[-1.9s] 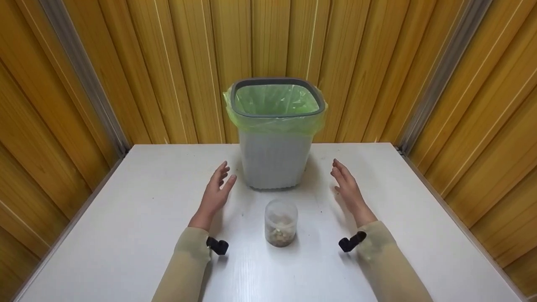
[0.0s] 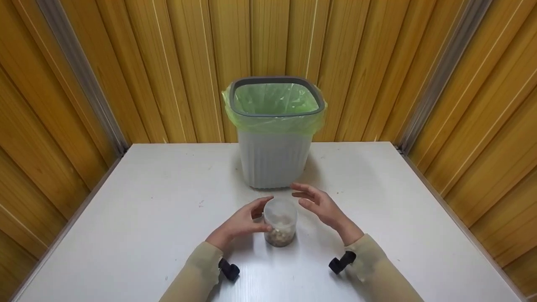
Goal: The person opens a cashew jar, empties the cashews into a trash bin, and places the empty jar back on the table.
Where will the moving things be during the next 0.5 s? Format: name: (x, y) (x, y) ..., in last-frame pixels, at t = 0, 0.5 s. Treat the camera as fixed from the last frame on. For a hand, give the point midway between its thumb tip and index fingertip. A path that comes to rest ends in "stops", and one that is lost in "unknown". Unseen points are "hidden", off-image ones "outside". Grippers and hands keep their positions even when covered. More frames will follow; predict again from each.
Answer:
right hand: (300, 196) (293, 204)

